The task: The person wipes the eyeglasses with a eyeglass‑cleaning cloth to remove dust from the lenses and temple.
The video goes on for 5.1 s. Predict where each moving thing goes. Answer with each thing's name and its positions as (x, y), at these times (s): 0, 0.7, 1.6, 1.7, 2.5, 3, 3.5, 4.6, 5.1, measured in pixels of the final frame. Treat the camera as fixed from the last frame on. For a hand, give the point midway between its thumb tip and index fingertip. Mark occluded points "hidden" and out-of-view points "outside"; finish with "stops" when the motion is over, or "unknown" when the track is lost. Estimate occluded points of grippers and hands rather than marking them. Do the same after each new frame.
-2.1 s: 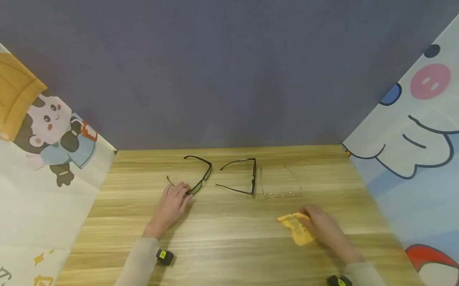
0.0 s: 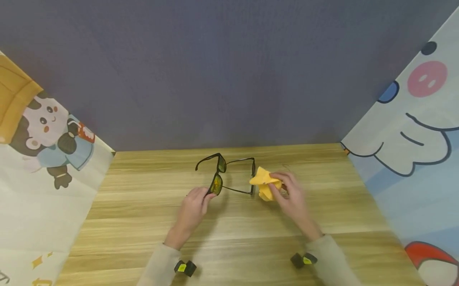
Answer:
black sunglasses with tinted lenses: (219, 173) (237, 173) (243, 176) stops
yellow cleaning cloth: (265, 184) (241, 193) (237, 199) stops
left hand: (214, 198) (233, 201) (239, 200) (239, 201) stops
right hand: (273, 183) (244, 187) (239, 195) (240, 194) (239, 193) (242, 189) (242, 189) (243, 191) (241, 196)

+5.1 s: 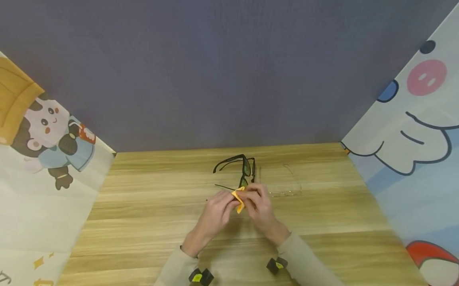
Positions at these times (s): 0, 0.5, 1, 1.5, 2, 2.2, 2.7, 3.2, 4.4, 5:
black sunglasses with tinted lenses: (245, 176) (247, 181) (245, 181) (248, 185) (251, 187) (251, 187) (248, 183) (251, 185) stops
yellow cleaning cloth: (240, 199) (247, 190) (249, 188) (250, 186) (255, 178) (256, 178) (253, 185) (260, 174) (259, 175) (253, 183)
left hand: (242, 202) (243, 209) (240, 208) (242, 213) (246, 215) (245, 215) (243, 211) (246, 214) stops
right hand: (242, 195) (250, 185) (255, 180) (251, 175) (257, 167) (257, 168) (253, 176) (262, 167) (260, 166) (255, 177)

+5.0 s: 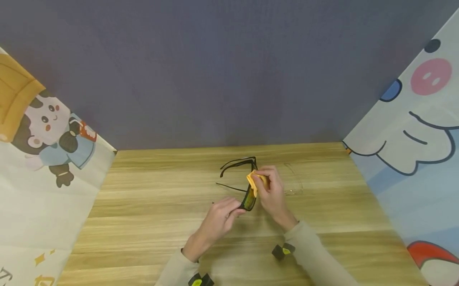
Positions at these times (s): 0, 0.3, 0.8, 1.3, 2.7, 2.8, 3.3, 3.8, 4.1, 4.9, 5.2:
black sunglasses with tinted lenses: (252, 185) (254, 187) (254, 186) (251, 183) (247, 173) stops
yellow cleaning cloth: (255, 182) (262, 175) (263, 174) (252, 182) (239, 184) (238, 187) (244, 198) (242, 189) (243, 194) (245, 189) (243, 192)
left hand: (247, 214) (250, 217) (249, 217) (244, 211) (237, 196) stops
right hand: (257, 176) (262, 167) (264, 166) (257, 173) (239, 181) (239, 183) (238, 192) (244, 184) (241, 193) (246, 186) (240, 193)

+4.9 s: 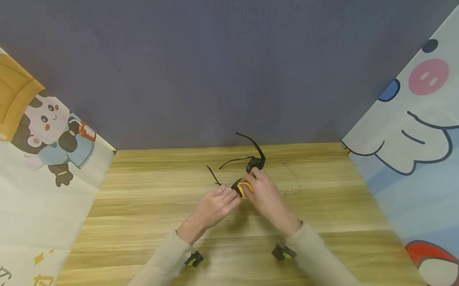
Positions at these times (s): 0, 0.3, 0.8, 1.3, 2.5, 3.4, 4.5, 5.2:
black sunglasses with tinted lenses: (247, 175) (247, 175) (247, 176) (246, 177) (246, 181) (248, 181) (248, 183) (249, 185)
yellow cleaning cloth: (244, 188) (241, 192) (243, 189) (243, 191) (250, 182) (251, 185) (252, 188) (257, 180)
right hand: (244, 185) (238, 192) (242, 188) (242, 188) (248, 176) (251, 176) (253, 179) (260, 175)

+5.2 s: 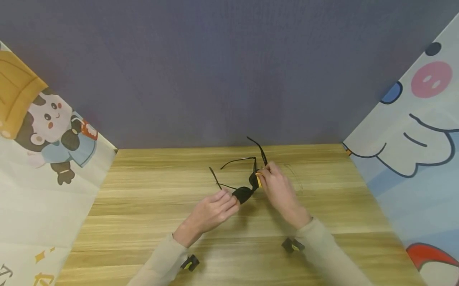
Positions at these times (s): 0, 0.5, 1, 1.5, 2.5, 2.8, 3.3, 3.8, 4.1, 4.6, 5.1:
black sunglasses with tinted lenses: (251, 185) (250, 184) (252, 185) (251, 186) (235, 165) (232, 160) (230, 157) (230, 162) (228, 162) (211, 161) (219, 163)
yellow cleaning cloth: (259, 180) (254, 188) (258, 185) (259, 181) (251, 189) (244, 190) (231, 196) (230, 197) (230, 197) (237, 206) (230, 200)
left hand: (236, 203) (237, 203) (238, 204) (237, 203) (232, 185) (230, 182) (229, 181) (228, 180) (227, 179) (208, 172) (220, 181)
right hand: (262, 175) (255, 181) (259, 179) (260, 176) (255, 182) (253, 182) (235, 194) (230, 191) (229, 191) (235, 204) (229, 197)

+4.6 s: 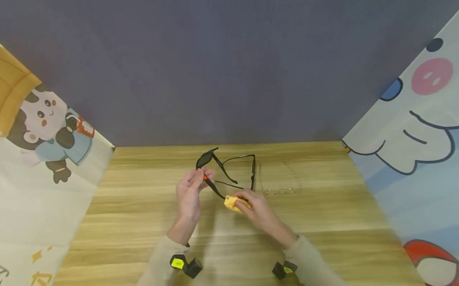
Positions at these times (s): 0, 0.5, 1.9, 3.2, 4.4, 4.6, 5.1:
black sunglasses with tinted lenses: (209, 159) (218, 162) (218, 164) (216, 163) (220, 164) (231, 170) (236, 173)
yellow cleaning cloth: (236, 204) (229, 198) (230, 202) (231, 203) (258, 179) (259, 173) (251, 181)
left hand: (206, 170) (218, 179) (216, 182) (213, 181) (213, 185) (222, 193) (225, 198)
right hand: (234, 202) (228, 195) (229, 201) (231, 203) (262, 172) (263, 165) (252, 169)

